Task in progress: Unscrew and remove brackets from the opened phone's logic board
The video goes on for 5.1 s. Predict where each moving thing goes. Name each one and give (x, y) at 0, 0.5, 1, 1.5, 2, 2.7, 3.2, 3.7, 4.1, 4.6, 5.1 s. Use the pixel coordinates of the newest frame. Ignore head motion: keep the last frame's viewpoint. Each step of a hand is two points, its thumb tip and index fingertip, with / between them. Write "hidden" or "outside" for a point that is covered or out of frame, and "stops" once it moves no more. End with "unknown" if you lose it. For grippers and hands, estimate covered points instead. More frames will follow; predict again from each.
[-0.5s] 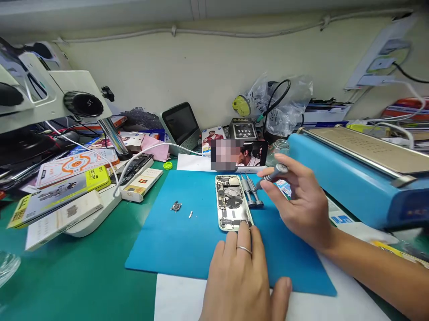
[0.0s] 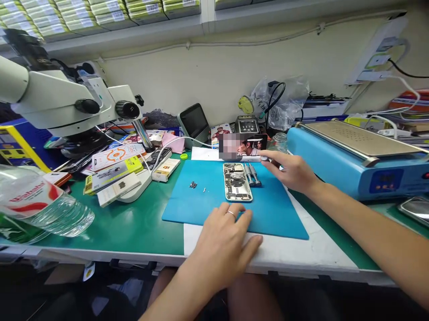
gray precision screwdriver: (260, 159) (269, 178) (268, 182) hidden hidden hidden (259, 170) stops
metal cover bracket plate: (193, 185) (193, 185) (211, 176) (232, 166) (234, 171) (234, 174) (229, 185) stops
left hand: (255, 233)/(251, 214) (196, 190)/(189, 182) (198, 183)/(191, 181) (237, 162)/(231, 171) (234, 166)/(236, 176) (232, 170)/(230, 182) (222, 174)/(223, 177) (228, 183)/(226, 185) (227, 184)/(226, 186) (221, 175)/(224, 179) (221, 177)/(225, 181)
right hand: (258, 163)/(254, 155) (262, 185)/(261, 180) (267, 172)/(262, 179) (238, 170)/(235, 161) (237, 173)/(235, 170) (237, 177)/(232, 172) (233, 186)/(230, 189) (232, 187)/(230, 189) stops

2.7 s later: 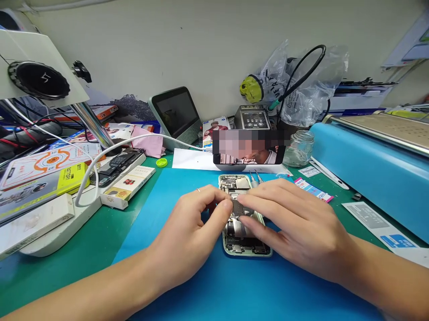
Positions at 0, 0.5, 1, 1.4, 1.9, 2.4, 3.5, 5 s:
metal cover bracket plate: (239, 208) (229, 225) (231, 226) (231, 225) (229, 226) (228, 227) (235, 227) (231, 226)
left hand: (235, 198)/(232, 221) (216, 201)/(217, 204) (227, 215)/(222, 219) (225, 216)/(223, 221) (214, 202)/(219, 208) (215, 206)/(222, 212) (218, 241)/(225, 253) (212, 232)/(214, 250)
right hand: (245, 211)/(235, 204) (236, 224)/(231, 228) (234, 225)/(230, 228) (234, 223)/(233, 229) (233, 224)/(231, 227) (230, 226)/(230, 230) (231, 224)/(230, 232) (233, 223)/(228, 225)

